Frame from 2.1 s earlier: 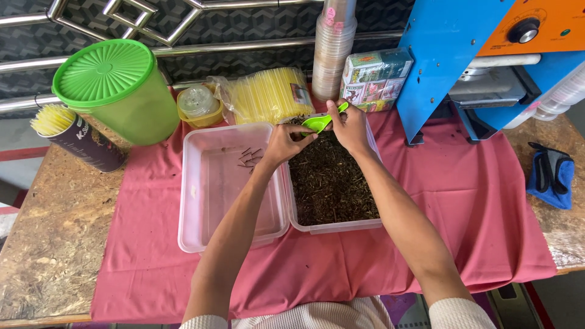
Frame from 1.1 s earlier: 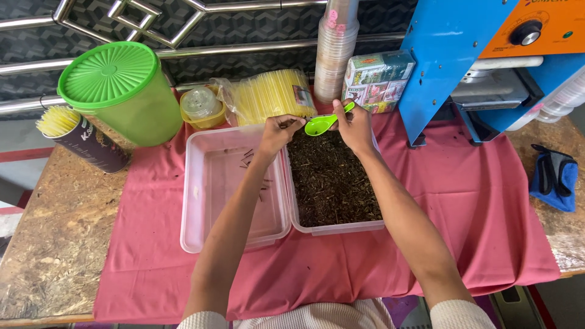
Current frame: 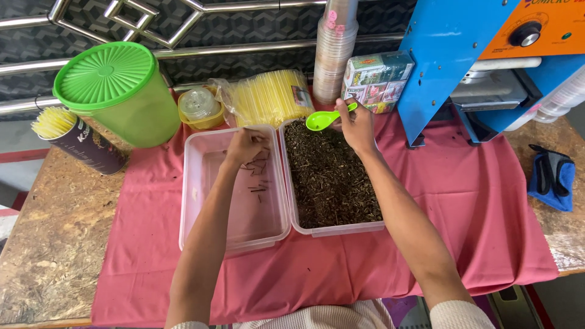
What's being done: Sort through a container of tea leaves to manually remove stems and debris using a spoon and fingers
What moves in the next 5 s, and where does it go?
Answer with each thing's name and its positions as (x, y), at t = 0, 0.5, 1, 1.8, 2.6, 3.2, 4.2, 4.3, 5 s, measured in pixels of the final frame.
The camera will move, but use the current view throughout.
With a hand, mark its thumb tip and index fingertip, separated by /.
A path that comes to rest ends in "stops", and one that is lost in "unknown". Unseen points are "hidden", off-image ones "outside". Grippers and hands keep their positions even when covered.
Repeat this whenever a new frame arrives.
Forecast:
green plastic spoon: (328, 117) (323, 116) (311, 124) (309, 126) (307, 126) (305, 127) (304, 125) (304, 125) (299, 124)
left hand: (271, 143)/(270, 139) (284, 135)/(275, 135) (285, 135)/(277, 132) (287, 130)/(286, 122) stops
right hand: (341, 101)/(336, 109) (326, 111)/(323, 107) (324, 133)/(313, 118) (323, 132)/(305, 118) (326, 130)/(303, 116) (324, 129)/(300, 119) (320, 126)/(300, 119) (320, 126)/(301, 118) (309, 119)/(300, 117)

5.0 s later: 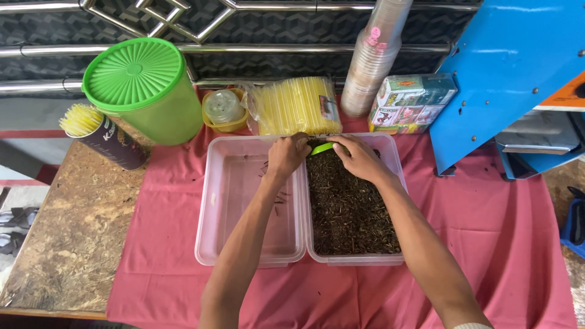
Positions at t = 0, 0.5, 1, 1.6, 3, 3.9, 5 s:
green plastic spoon: (324, 147) (327, 146) (329, 146) (331, 146) (367, 140) (361, 154) (362, 147)
left hand: (308, 148)/(308, 139) (308, 147)/(306, 140) (310, 144)/(306, 142) (310, 143)/(306, 141) (315, 139)/(318, 137) (330, 144)/(331, 144) (338, 158)/(344, 147)
right hand: (336, 144)/(326, 138) (335, 143)/(329, 138) (338, 143)/(332, 138) (337, 145)/(332, 139) (369, 128)/(374, 131) (360, 142)/(362, 150) (362, 139)/(360, 144)

